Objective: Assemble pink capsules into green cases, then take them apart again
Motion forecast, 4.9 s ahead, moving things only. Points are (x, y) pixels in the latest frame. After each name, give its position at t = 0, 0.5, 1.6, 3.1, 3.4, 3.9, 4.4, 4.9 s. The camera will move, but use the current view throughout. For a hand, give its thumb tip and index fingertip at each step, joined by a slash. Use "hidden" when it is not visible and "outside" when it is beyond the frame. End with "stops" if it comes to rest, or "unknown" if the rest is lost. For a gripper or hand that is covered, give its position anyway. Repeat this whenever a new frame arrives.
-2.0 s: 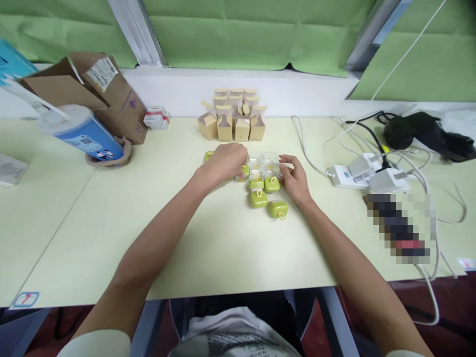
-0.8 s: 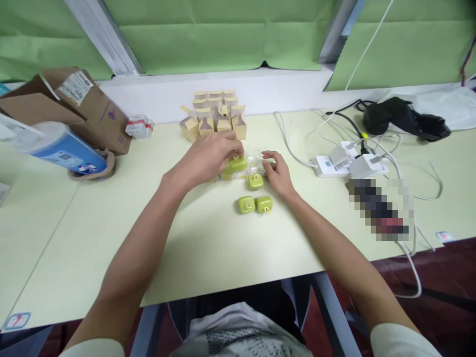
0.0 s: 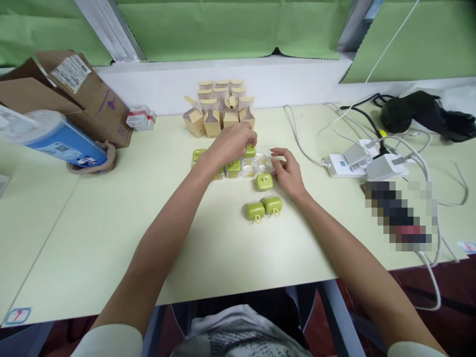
green case lid with loop: (255, 210) (255, 210) (255, 210) (253, 167) (251, 170) (249, 165) stops
left hand: (243, 141)/(252, 148) (252, 151)/(254, 141) (268, 165)/(270, 163) (247, 170)/(252, 164) (245, 172)/(249, 168) (247, 172)/(256, 146) (254, 173)/(257, 147) (255, 173)/(257, 146)

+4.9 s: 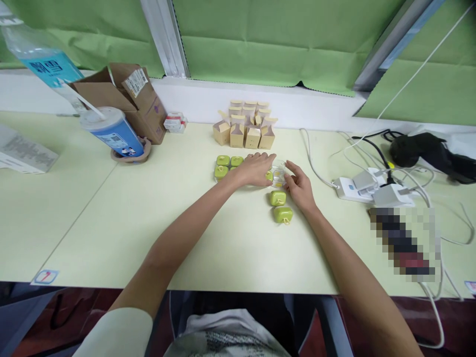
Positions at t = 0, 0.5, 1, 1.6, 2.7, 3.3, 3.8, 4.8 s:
green case lid with loop: (277, 198) (277, 198) (278, 194) (284, 161) (282, 165) stops
green case lid with loop: (283, 214) (283, 214) (283, 214) (283, 214) (283, 214) (283, 214) (288, 190) (282, 180)
left hand: (270, 184)/(275, 161) (283, 185)/(293, 180) (278, 192)/(281, 198) (283, 155)/(286, 160) (279, 160)/(283, 165) (269, 145)/(269, 143) (215, 158)/(219, 152) (220, 159)/(222, 156)
right hand: (283, 173)/(285, 162) (283, 174)/(284, 163) (287, 170)/(286, 164) (287, 170)/(285, 166) (283, 173)/(283, 162) (294, 169)/(289, 164) (284, 201)/(277, 185) (282, 186)/(285, 174)

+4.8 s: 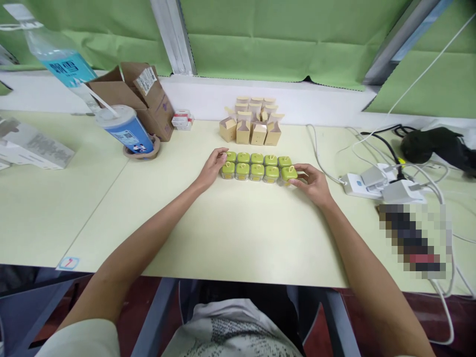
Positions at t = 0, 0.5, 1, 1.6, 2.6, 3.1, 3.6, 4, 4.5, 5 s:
left hand: (228, 154)/(229, 151) (240, 179)/(232, 147) (238, 183)/(235, 147) (255, 187)/(256, 154) (231, 126)/(241, 126) (241, 139)/(247, 134) (246, 136)/(254, 131) (260, 148)/(257, 135) (254, 185)/(260, 153) (257, 186)/(262, 155)
right hand: (289, 180)/(292, 169) (289, 180)/(290, 173) (288, 176)/(293, 154) (255, 181)/(261, 155) (301, 130)/(297, 114) (281, 139)/(286, 125) (266, 145)/(282, 120) (266, 138)/(278, 126) (267, 166)/(266, 131) (281, 188)/(271, 156)

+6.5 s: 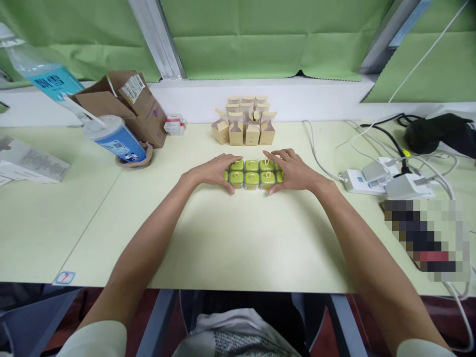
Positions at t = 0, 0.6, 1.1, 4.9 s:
left hand: (236, 194)/(243, 158) (233, 197)/(241, 150) (221, 188)/(229, 147) (226, 166)/(227, 119)
right hand: (265, 195)/(262, 151) (264, 194)/(261, 149) (284, 187)/(273, 148) (318, 126)/(307, 124)

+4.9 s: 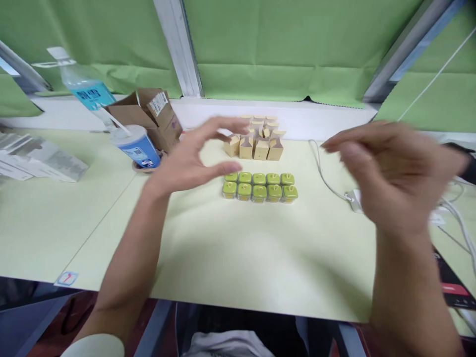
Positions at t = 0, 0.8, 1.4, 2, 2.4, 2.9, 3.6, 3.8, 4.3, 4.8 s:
green case lid with loop: (230, 188) (226, 189) (227, 189) (232, 201) (234, 244) (237, 258) stops
green case lid with loop: (231, 178) (229, 178) (227, 177) (222, 188) (224, 225) (230, 231) stops
green case lid with loop: (244, 189) (244, 189) (244, 189) (244, 189) (244, 189) (244, 189) (244, 189) (245, 191) (244, 187) (268, 231)
green case lid with loop: (245, 178) (245, 178) (245, 178) (245, 178) (245, 178) (245, 178) (243, 176) (244, 179) (242, 175) (250, 220)
left hand: (243, 179)/(247, 138) (235, 198)/(227, 163) (235, 199)/(228, 164) (234, 198)/(228, 165) (234, 201)/(228, 164) (239, 202)/(233, 161) (244, 201)/(248, 156) (243, 201)/(248, 156) (243, 201)/(246, 155) (231, 204)/(243, 161)
right hand: (330, 151)/(320, 148) (229, 182)/(227, 182) (228, 182)/(227, 188) (230, 200)/(224, 203) (233, 234)/(227, 241) (246, 181)/(244, 171) (246, 180)/(241, 172) (244, 181)/(239, 173) (245, 173)/(244, 172) (248, 221)/(252, 222)

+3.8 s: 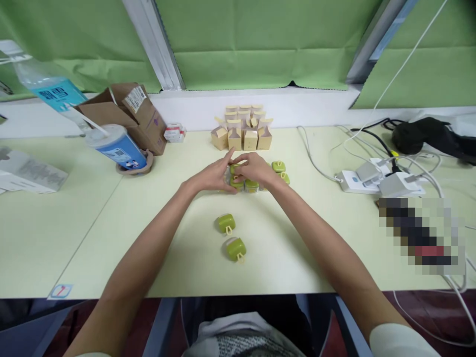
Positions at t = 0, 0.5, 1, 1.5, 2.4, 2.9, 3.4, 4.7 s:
green case lid with loop: (226, 223) (226, 223) (226, 223) (226, 223) (222, 200) stops
green case lid with loop: (237, 182) (235, 179) (261, 218) (261, 228) stops
green case lid with loop: (235, 171) (232, 166) (243, 210) (245, 214) (238, 197) stops
left hand: (236, 193)/(237, 147) (236, 193)/(235, 146) (225, 198)/(232, 152) (231, 192)/(235, 150) (223, 210)/(223, 199) (223, 206)/(222, 198) (222, 204)/(213, 204) (225, 205)/(221, 195)
right hand: (235, 172)/(230, 165) (236, 165)/(234, 163) (242, 210)/(245, 211) (247, 208)/(245, 210) (242, 205)/(233, 192) (242, 202)/(233, 194) (244, 202)/(236, 194) (258, 186)/(251, 186)

